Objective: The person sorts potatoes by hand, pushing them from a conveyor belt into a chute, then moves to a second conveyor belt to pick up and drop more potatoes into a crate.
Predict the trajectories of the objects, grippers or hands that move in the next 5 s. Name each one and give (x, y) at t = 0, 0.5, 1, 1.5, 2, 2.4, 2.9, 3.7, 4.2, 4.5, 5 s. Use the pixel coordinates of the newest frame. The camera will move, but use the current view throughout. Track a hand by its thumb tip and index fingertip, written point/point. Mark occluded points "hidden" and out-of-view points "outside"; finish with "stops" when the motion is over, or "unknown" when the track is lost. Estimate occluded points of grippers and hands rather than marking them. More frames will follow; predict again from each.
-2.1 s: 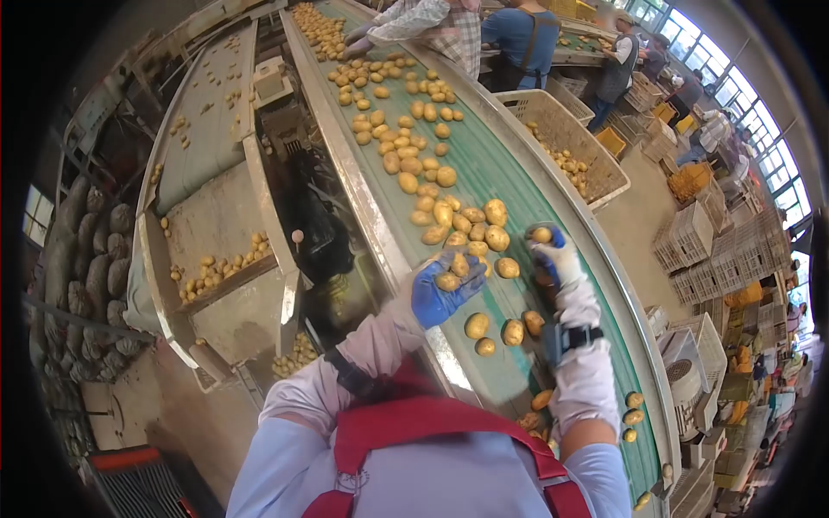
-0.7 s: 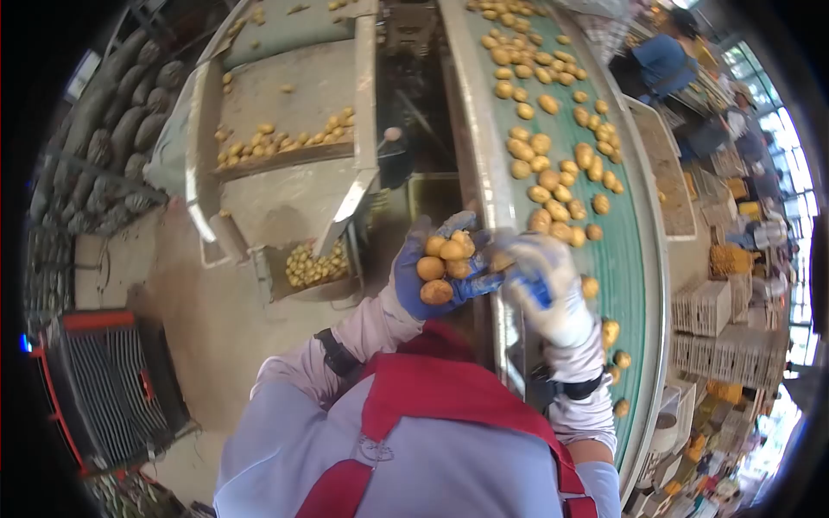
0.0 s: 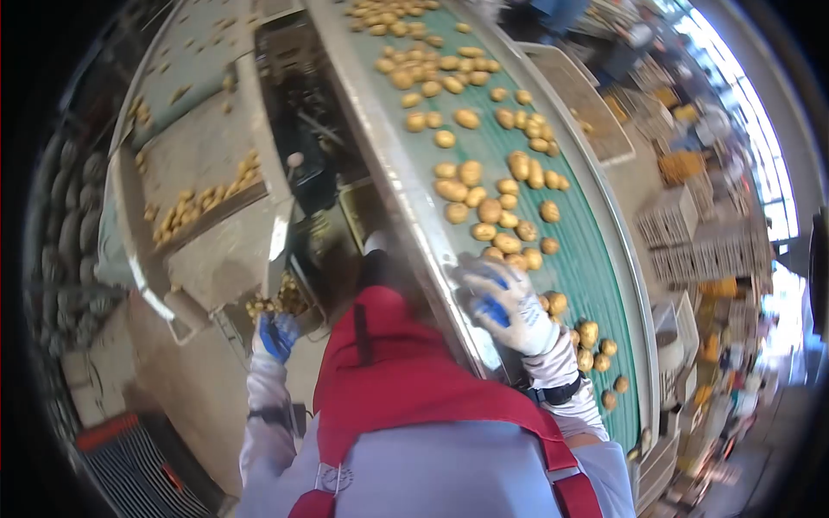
handful of small potatoes: hidden hidden hidden hidden hidden hidden (348, 8) (333, 5) outside outside outside
pair of small potatoes: hidden hidden hidden hidden hidden hidden hidden (406, 17) outside outside outside
left hand: (260, 311)/(278, 308) (473, 224)/(491, 194) (424, 156)/(438, 136) (445, 129)/(456, 126) (416, 81)/(427, 74) (428, 80)/(439, 82) outside/(370, 9) outside (350, 20)/(360, 20) (342, 11)/(346, 15) outside
right hand: (475, 314)/(465, 280) (518, 241)/(521, 214) (553, 185)/(548, 178) (567, 178)/(565, 177) (525, 173)/(536, 160) (462, 45)/(460, 36) (390, 47)/(389, 45) (405, 18)/(404, 14) outside outside outside

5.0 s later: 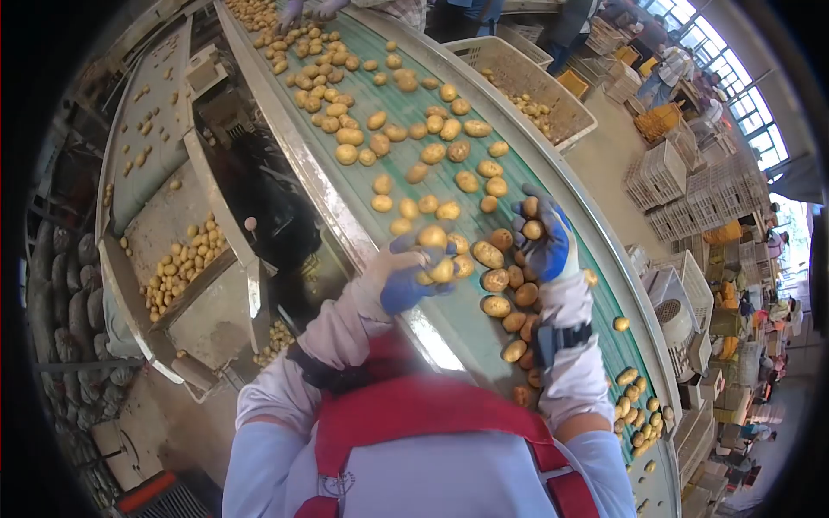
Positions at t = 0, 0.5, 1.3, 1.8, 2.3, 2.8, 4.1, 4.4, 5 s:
handful of small potatoes: (438, 255) (338, 224) (210, 313) hidden hidden hidden hidden hidden hidden
brownish potato: hidden hidden hidden (314, 61) (356, 56) (290, 38) (261, 30) hidden hidden
left hand: (435, 273)/(454, 249) (311, 214)/(348, 193) (197, 319)/(205, 315) (287, 123)/(297, 110) (317, 127)/(327, 119) (273, 65)/(295, 68) (218, 78)/(219, 71) (256, 56)/(260, 44) (272, 45)/(281, 35)
right hand: (530, 209)/(515, 195) (366, 234)/(358, 191) (499, 198)/(507, 183) (367, 123)/(361, 120) (364, 70)/(369, 64) (299, 55)/(303, 45) (274, 32)/(275, 32) (319, 10)/(324, 5) (306, 21)/(308, 24)

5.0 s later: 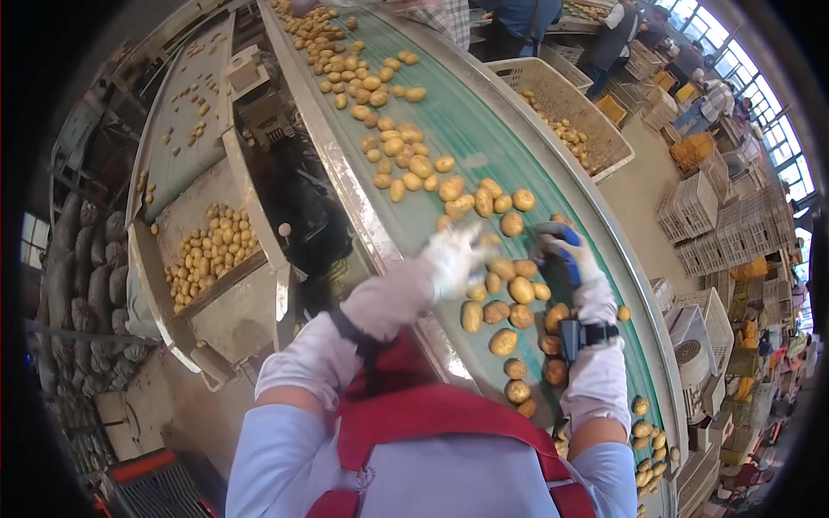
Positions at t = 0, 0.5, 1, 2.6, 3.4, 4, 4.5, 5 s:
handful of small potatoes: hidden hidden hidden (313, 83) (212, 212) hidden hidden hidden
left hand: (477, 275)/(493, 250) (434, 198)/(440, 190) (429, 225)/(436, 218) (319, 68)/(334, 69) (197, 199)/(219, 190) (226, 177)/(245, 183) (317, 69)/(329, 53) (354, 72)/(367, 56)
right hand: (550, 241)/(540, 227) (509, 206)/(492, 200) (412, 145)/(401, 136) (393, 70)/(396, 64) (382, 102)/(386, 86) (364, 73)/(358, 59) (372, 81)/(370, 75) (386, 59)/(388, 60)

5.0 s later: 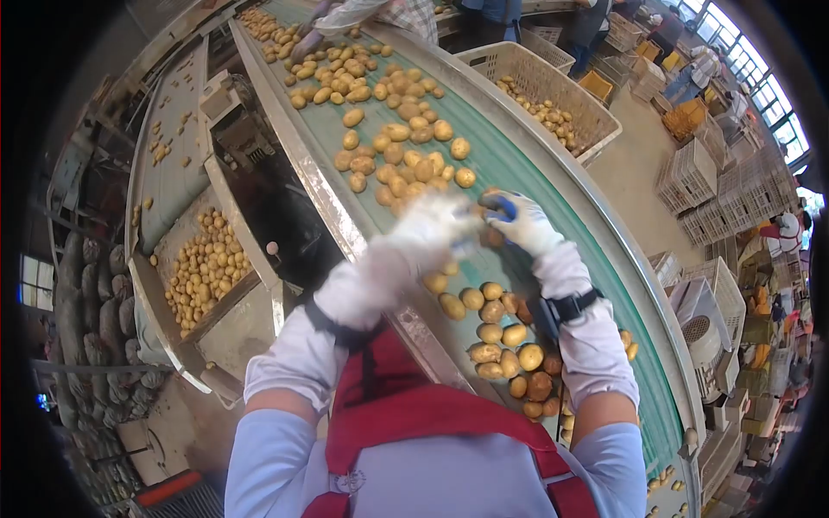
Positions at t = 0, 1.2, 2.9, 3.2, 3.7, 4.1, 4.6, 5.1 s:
pair of small potatoes: (491, 201) (600, 313) hidden hidden hidden hidden hidden hidden
handful of small potatoes: hidden hidden hidden (444, 340) hidden hidden hidden (447, 322)
left hand: (465, 251)/(474, 226) (548, 274)/(554, 258) (423, 302)/(452, 288) (439, 316)/(458, 305) (482, 319)/(497, 300) (433, 262)/(445, 241) (430, 255)/(437, 234) (444, 290)/(468, 271)
right hand: (493, 223)/(486, 211) (607, 308)/(595, 283) (557, 292)/(554, 264) (539, 275)/(534, 245) (523, 336)/(511, 314) (496, 203)/(499, 183) (501, 199)/(497, 186) (510, 272)/(492, 249)

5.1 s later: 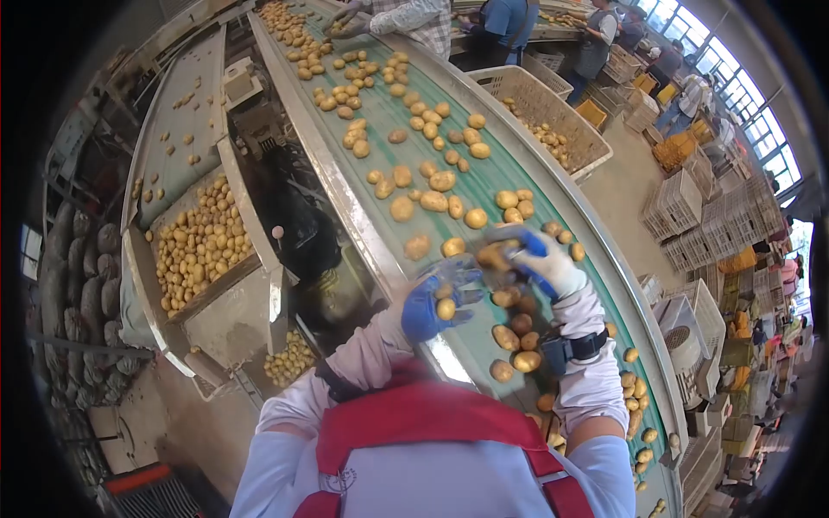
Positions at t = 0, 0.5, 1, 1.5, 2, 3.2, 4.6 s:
handful of small potatoes: (446, 303) (426, 248) (420, 262) (414, 277) (294, 373) hidden hidden
left hand: (445, 271)/(467, 258) (439, 247)/(448, 235) (467, 275)/(469, 269) (396, 249)/(418, 237) (271, 363)/(285, 348) (472, 290)/(484, 272) (261, 371)/(282, 361)
right hand: (507, 255)/(491, 235) (484, 197)/(485, 174) (476, 202)/(477, 193) (430, 252)/(422, 221) (485, 351)/(467, 326) (541, 246)/(542, 223) (458, 290)/(448, 261)

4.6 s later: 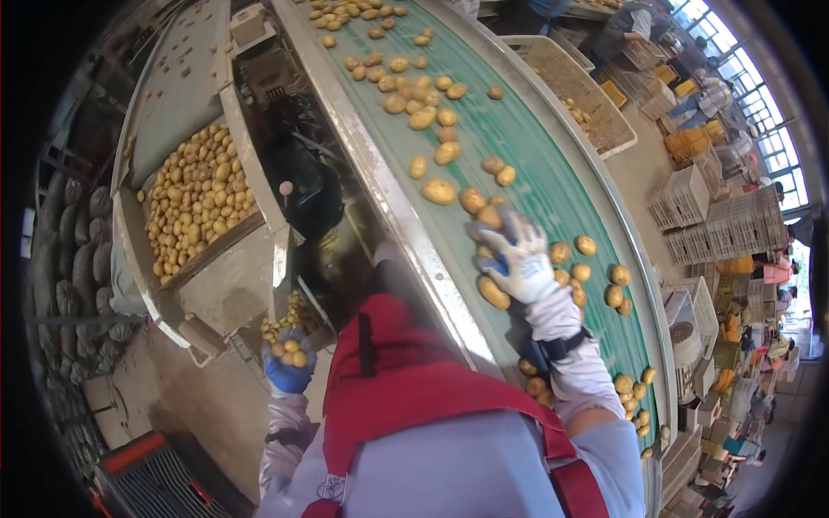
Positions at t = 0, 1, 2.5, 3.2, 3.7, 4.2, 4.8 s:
handful of small potatoes: hidden hidden (462, 219) (401, 286) (281, 347) hidden hidden
left hand: (262, 341)/(285, 330) (456, 190)/(470, 174) (444, 198)/(487, 195) (378, 265)/(415, 258) (258, 346)/(275, 332) (430, 255)/(447, 224) (493, 269)/(494, 265)
right hand: (487, 264)/(480, 233) (506, 283)/(483, 265) (507, 230)/(508, 190) (468, 280)/(454, 241) (470, 193)/(464, 175) (496, 244)/(496, 231) (527, 222)/(531, 201)

